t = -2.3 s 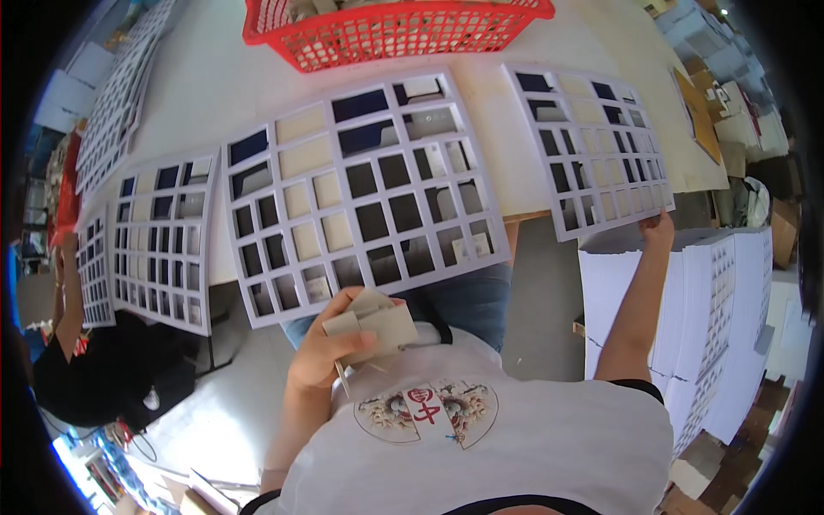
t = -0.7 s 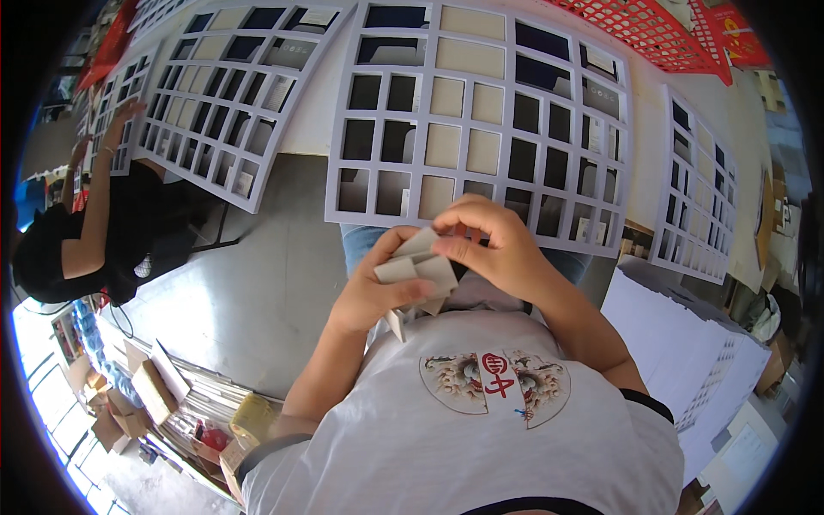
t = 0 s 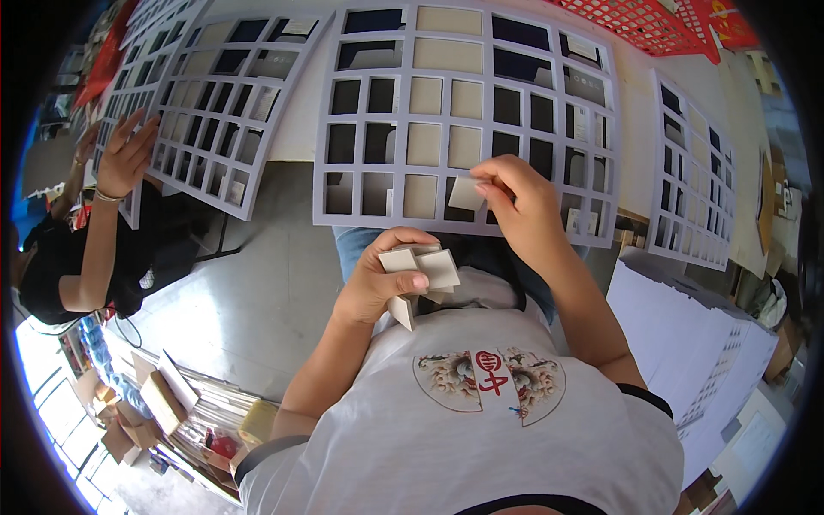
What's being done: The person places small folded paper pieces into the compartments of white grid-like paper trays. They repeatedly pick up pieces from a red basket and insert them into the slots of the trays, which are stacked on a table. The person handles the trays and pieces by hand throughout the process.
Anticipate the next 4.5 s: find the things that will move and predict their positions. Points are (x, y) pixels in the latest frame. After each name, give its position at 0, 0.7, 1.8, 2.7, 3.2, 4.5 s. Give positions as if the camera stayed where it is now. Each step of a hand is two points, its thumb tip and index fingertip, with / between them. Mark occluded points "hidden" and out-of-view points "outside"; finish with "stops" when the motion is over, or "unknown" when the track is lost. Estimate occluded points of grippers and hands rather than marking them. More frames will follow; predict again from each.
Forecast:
small bunch of beige paper pieces: (418, 274) (424, 275) (467, 269) (494, 281) (497, 281) (501, 298)
beige paper piece: (467, 193) (462, 184) (510, 215) stops
beige paper piece: hidden hidden (539, 227) (556, 227) stops
beige paper piece: hidden hidden (504, 261) (580, 236) (587, 237) (587, 237)
left hand: (425, 281)/(422, 236) (427, 285)/(431, 235) (478, 267)/(474, 243) (513, 279)/(514, 257) (516, 278)/(517, 255) (522, 300)/(531, 275)
right hand: (484, 188)/(480, 178) (478, 177)/(477, 168) (547, 234)/(545, 222) (577, 229)/(580, 222) (546, 281)/(552, 256) (627, 252)/(633, 239)

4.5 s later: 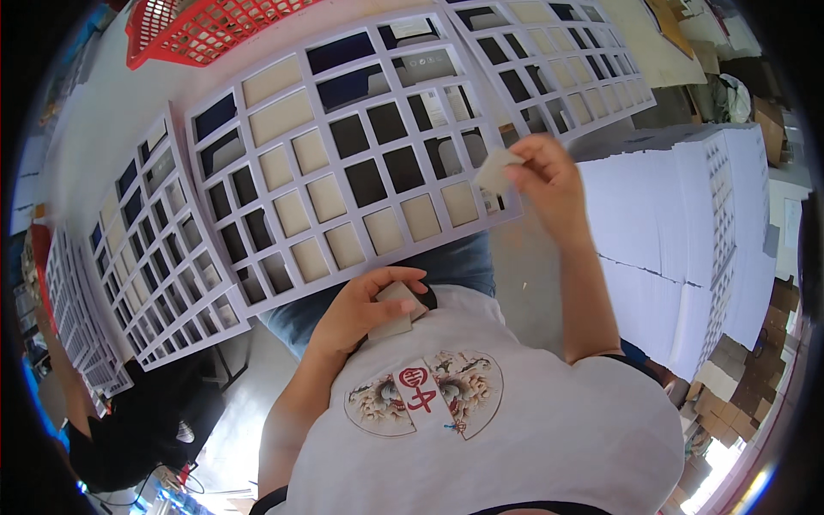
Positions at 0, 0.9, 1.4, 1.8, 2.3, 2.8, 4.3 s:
white grid tray: (345, 154) (345, 154) (418, 93) (571, 41) (557, 43) stops
white grid tray: (154, 251) (154, 251) (154, 251) (154, 251) (154, 251) (159, 258) (286, 166)
white grid tray: hidden hidden hidden hidden hidden (192, 330) (343, 271)
small bunch of beige paper pieces: (397, 309) (375, 304) (302, 323) (508, 206) (212, 298) (206, 355) (303, 296)
beige paper piece: (309, 259) (309, 259) (378, 212) (578, 113) hidden hidden hidden
beige paper piece: (344, 246) (344, 246) (426, 192) (604, 107) hidden hidden hidden
beige paper piece: (382, 230) (382, 230) (476, 173) (628, 103) hidden hidden hidden
beige paper piece: (421, 216) (421, 216) (521, 157) (647, 100) hidden hidden hidden
beige paper piece: (497, 170) (488, 182) (592, 133) (676, 97) hidden hidden hidden
left hand: (412, 302)/(419, 268) (378, 289)/(383, 255) (293, 310)/(290, 267) (526, 203)/(511, 129) (196, 289)/(192, 264) (202, 361)/(188, 346) (314, 295)/(304, 267)
right hand: (501, 178)/(499, 161) (499, 197)/(507, 171) (611, 157)/(610, 134) (684, 113)/(676, 100) (476, 84)/(474, 66) (231, 263)/(230, 211) (323, 271)/(306, 255)

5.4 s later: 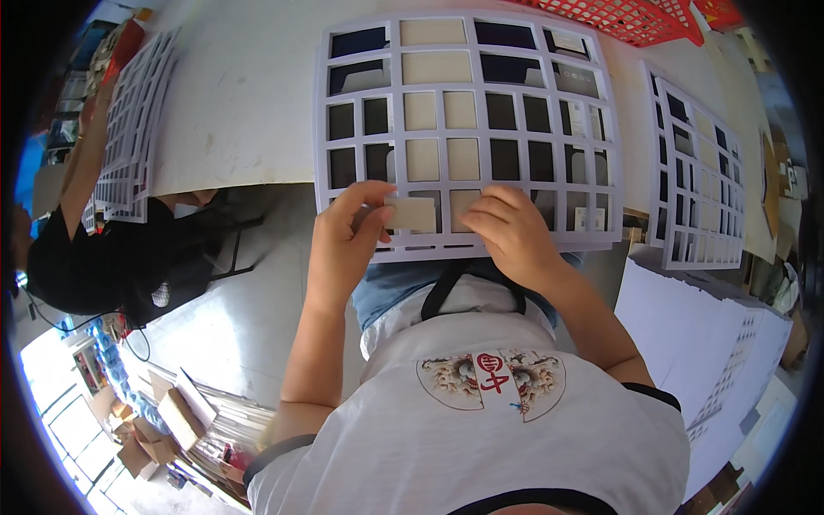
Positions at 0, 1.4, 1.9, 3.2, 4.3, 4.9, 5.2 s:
large bunch of beige paper pieces: hidden hidden hidden outside outside (502, 49) (499, 66)
beige paper piece: (412, 215) (435, 180) stops
beige paper piece: hidden (514, 200) (503, 217) (501, 195) stops
left hand: (387, 210)/(394, 196) (456, 240)/(437, 160) (417, 262)/(433, 223) (410, 246)/(428, 222) outside (489, 53)/(464, 13) (489, 68)/(465, 30)
right hand: (481, 227)/(471, 220) (521, 200)/(519, 184) (520, 240)/(517, 216) outside outside (501, 59)/(507, 30) (534, 52)/(509, 41)

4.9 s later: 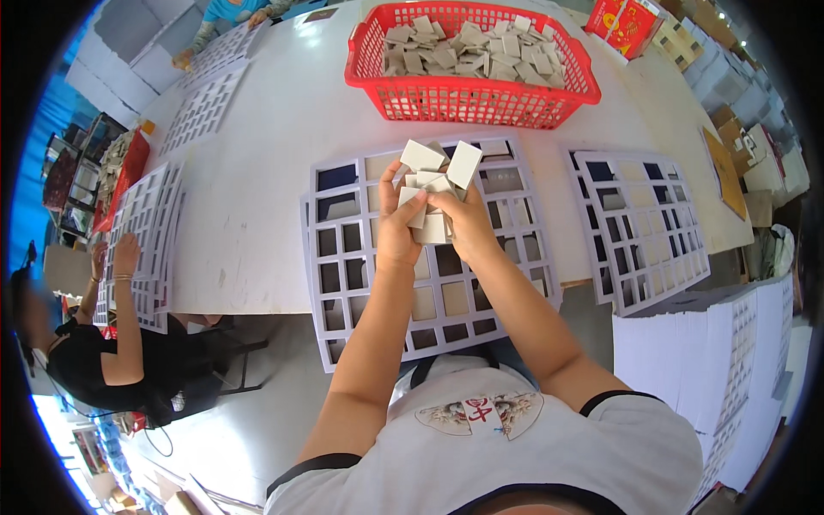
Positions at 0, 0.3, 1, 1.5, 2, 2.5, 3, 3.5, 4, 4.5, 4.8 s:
large bunch of beige paper pieces: (434, 184) (435, 197) (440, 205) (418, 200) (396, 239) (417, 317) (418, 334) (442, 335) (443, 320) (396, 321) (289, 311)
beige paper piece: hidden hidden hidden hidden (443, 240) (443, 240) (506, 255) (515, 288) stops
beige paper piece: hidden hidden hidden (494, 172) (497, 177) (497, 177) (497, 177) (497, 177) (486, 158) (541, 268) (538, 279)
left hand: (423, 192)/(403, 159) (427, 202)/(406, 173) (449, 208)/(433, 178) (426, 204)/(401, 185) (396, 243)/(374, 222) (418, 325)/(401, 291) (419, 350)/(405, 310) (441, 349)/(431, 312) (442, 335)/(430, 296) (390, 340)/(377, 300) (289, 326)/(269, 304)
right hand: (433, 194)/(437, 164) (456, 180)/(441, 172) (470, 178)/(455, 178) (499, 172)/(489, 164) (497, 284)/(493, 270) (486, 285)/(479, 266) (516, 256)/(500, 238) (522, 290)/(522, 285) (489, 163)/(488, 146) (548, 261)/(542, 251) (553, 282)/(547, 265)

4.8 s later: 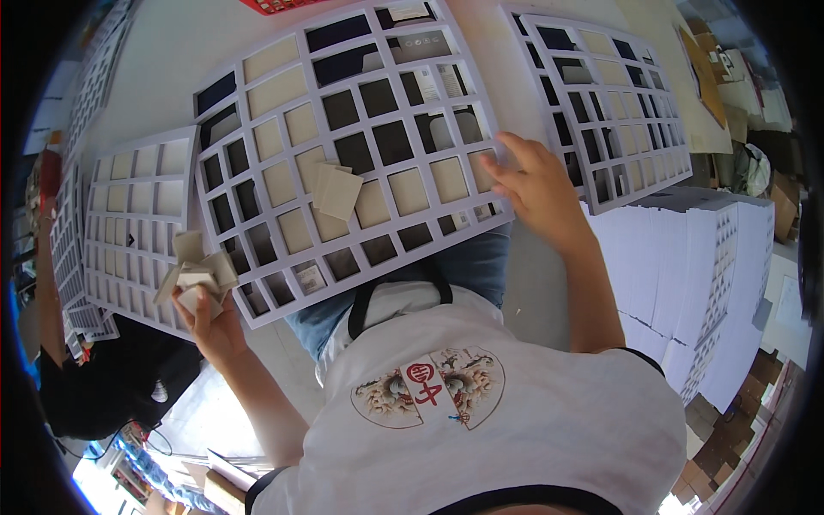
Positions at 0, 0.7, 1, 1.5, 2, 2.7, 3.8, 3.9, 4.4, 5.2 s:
large bunch of beige paper pieces: (197, 274) (211, 285) (208, 274) (306, 314) (329, 318) (315, 323) (337, 322) (336, 324) (336, 334) (351, 302)
beige paper piece: hidden hidden hidden hidden (325, 295) (300, 278) stops
beige paper piece: hidden hidden hidden hidden hidden hidden (322, 244) (325, 251) (335, 261) (335, 257)
beige paper piece: hidden hidden hidden hidden hidden hidden hidden hidden (345, 173) (377, 252)
small stack of beige paper pieces: (336, 191) (336, 191) (336, 191) (336, 191) (336, 191) (336, 191) (336, 191) (336, 191) (333, 175) (328, 165)
left hand: (200, 293)/(177, 273) (212, 299)/(189, 279) (209, 287)/(184, 268) (302, 338)/(275, 290) (335, 334)/(312, 296) (318, 336)/(298, 307) (337, 329)/(321, 292) (335, 332)/(319, 293) (345, 346)/(331, 313) (344, 319)/(348, 286)
right hand: (506, 173)/(495, 150) (503, 209)/(510, 182) (510, 201)/(519, 177) (432, 243)/(431, 213) (349, 287)/(335, 279) (313, 262)/(305, 259) (342, 254)/(319, 246) (354, 270)/(323, 256) (349, 182)/(357, 150) (393, 242)/(384, 232)

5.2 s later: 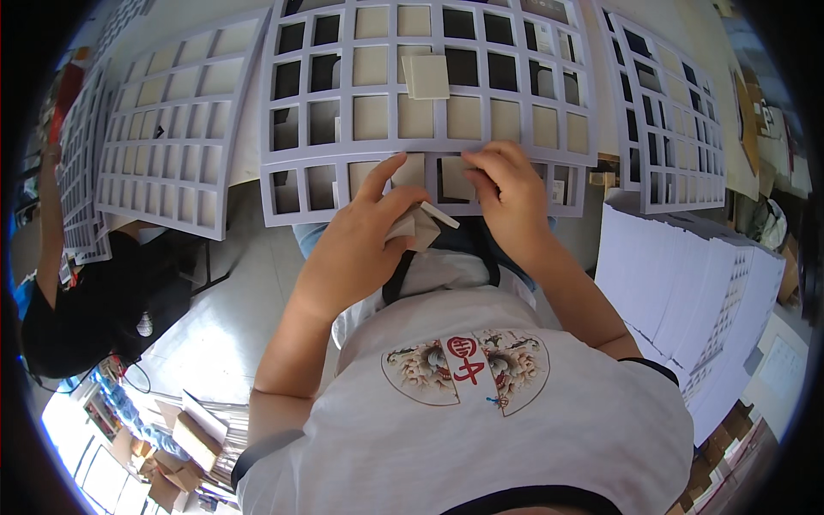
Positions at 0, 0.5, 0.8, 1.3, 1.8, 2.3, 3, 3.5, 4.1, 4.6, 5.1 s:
white grid tray: (431, 71) (431, 71) (431, 71) (431, 71) (431, 71) (431, 71) (431, 71) (431, 71) (431, 71) (436, 86) (445, 95)
white grid tray: (431, 180) (431, 180) (431, 180) (431, 180) (431, 180) (431, 180) (431, 180) (431, 180) (416, 184) (417, 197) (397, 204)
white grid tray with pale backing: (171, 126) (171, 126) (171, 126) (171, 126) (171, 126) (171, 126) (171, 126) (171, 126) (171, 126) (171, 126) (184, 150)
large bunch of beige paper pieces: (418, 225) (420, 218) (389, 224) (401, 240) (437, 254) (452, 243) (484, 248) (473, 238) (280, 225) (268, 264) (211, 298)
beige paper piece: (416, 118) (416, 118) (416, 118) (416, 118) (416, 118) (416, 118) (416, 118) (416, 118) (416, 118) (419, 152) (423, 171)
beige paper piece: (371, 117) (371, 117) (371, 117) (371, 117) (371, 117) (371, 117) (371, 117) (371, 117) (371, 117) (372, 151) (377, 168)
beige paper piece: (465, 117) (465, 117) (465, 117) (465, 117) (465, 117) (465, 117) (465, 117) (465, 117) (465, 117) (470, 156) (472, 175)
beige paper piece: (505, 121) (505, 121) (505, 121) (505, 121) (505, 121) (505, 121) (505, 121) (505, 121) (505, 121) (513, 156) (514, 175)
beige paper piece: (577, 134) (577, 134) (577, 134) (577, 134) (577, 134) (577, 134) (577, 134) (577, 134) (577, 134) (584, 175) (580, 193)
beige paper piece: (360, 178) (360, 178) (360, 178) (360, 178) (360, 178) (360, 178) (360, 178) (360, 178) (360, 178) (364, 198) hidden
beige paper piece: (411, 171) (412, 170) (411, 179) (411, 179) (411, 179) (411, 179) (411, 179) (411, 179) (411, 179) (407, 199) hidden
beige paper piece: (457, 178) (454, 179) (453, 178) (453, 178) (453, 178) (453, 178) (453, 178) (453, 178) (453, 178) (452, 200) hidden
small stack of beige paper pieces: (426, 76) (426, 76) (426, 76) (448, 84) (495, 181) hidden hidden hidden hidden hidden hidden
beige paper piece: hidden hidden hidden hidden hidden hidden (574, 191) (562, 178) hidden hidden hidden
left hand: (403, 244)/(422, 205) (399, 234)/(419, 191) (384, 241)/(400, 191) (396, 257)/(413, 207) (435, 273)/(452, 228) (452, 254)/(463, 207) (484, 254)/(501, 182) (473, 244)/(481, 180) (280, 220)/(252, 170) (263, 263)/(242, 225) (193, 306)/(203, 279)
right hand: (474, 174)/(470, 158) (481, 196)/(471, 179) (473, 187)/(470, 173) (456, 93)/(456, 72) (511, 180)/(514, 160) (544, 185)/(543, 169) (580, 195)/(584, 177) (537, 201)/(552, 174) (498, 212)/(506, 179) (507, 199)/(506, 184) (506, 216)/(507, 202)

